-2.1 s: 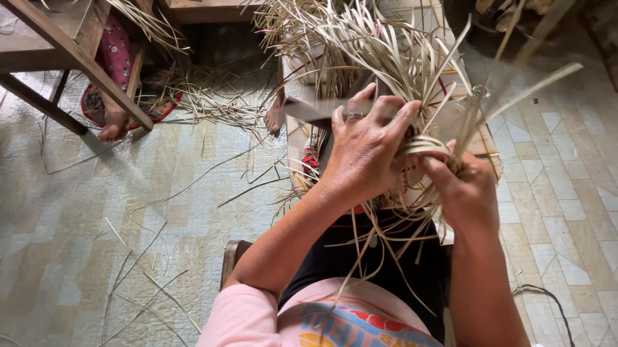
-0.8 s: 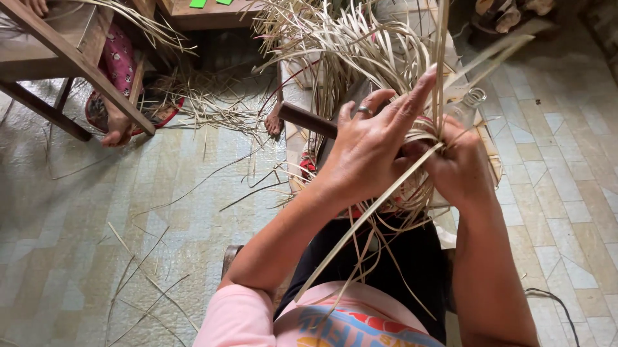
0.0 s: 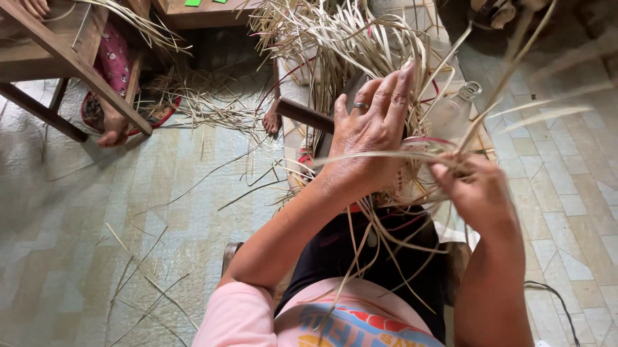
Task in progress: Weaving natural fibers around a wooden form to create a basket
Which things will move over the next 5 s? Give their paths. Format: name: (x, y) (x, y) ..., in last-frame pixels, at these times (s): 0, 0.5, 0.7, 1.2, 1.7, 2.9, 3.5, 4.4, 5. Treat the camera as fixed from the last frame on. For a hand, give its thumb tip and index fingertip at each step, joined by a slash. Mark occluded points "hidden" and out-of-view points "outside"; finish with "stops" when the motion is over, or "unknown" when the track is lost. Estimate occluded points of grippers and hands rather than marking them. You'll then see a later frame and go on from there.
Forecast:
partly woven straw basket on a wooden form: (404, 159) (407, 167) (410, 164) (421, 166) (418, 162) (391, 159) (376, 146) (374, 137) (395, 138)
left hand: (416, 137)/(409, 68) (406, 147)/(411, 105) (395, 149)/(412, 109) (420, 144)/(434, 105) (415, 151)/(423, 91) (349, 24)/(362, 39) (368, 184)/(345, 177) (266, 162)/(272, 145) (386, 186)/(400, 173)
right hand: (434, 170)/(434, 166) (424, 157)/(417, 143) (423, 143)/(424, 141) (426, 137)/(421, 118) (428, 118)/(432, 124) (400, 216)/(421, 194) (393, 173)/(392, 167) (392, 168)/(385, 154) (419, 135)/(425, 131)

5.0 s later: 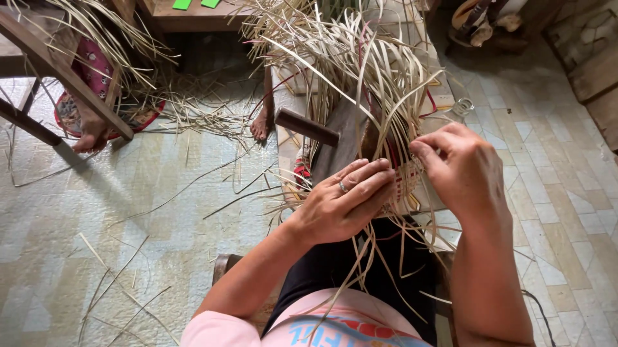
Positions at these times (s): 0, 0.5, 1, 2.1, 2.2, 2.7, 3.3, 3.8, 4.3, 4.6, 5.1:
partly woven straw basket on a wooden form: (394, 154) (391, 161) (403, 166) (392, 169) (388, 170) (384, 172) (363, 174) (359, 172) (358, 171) (363, 169) (367, 177)
left hand: (382, 200)/(396, 188) (403, 220)/(406, 212) (425, 251)/(436, 248) (336, 112)/(336, 129) (287, 91)/(289, 105) (392, 164)/(404, 156) (232, 84)/(234, 90) (307, 165)/(316, 154) (274, 162)/(275, 160) (179, 147)/(178, 146) (362, 184)/(355, 177)
right hand: (411, 149)/(417, 145) (410, 149)/(410, 149) (368, 236)/(359, 241) (409, 157)/(403, 156) (410, 160)/(401, 156) (405, 159)/(403, 158) (395, 171)/(393, 171) (383, 174)/(381, 169) (382, 179)/(380, 176) (380, 177)/(379, 174) (388, 171)/(390, 166)

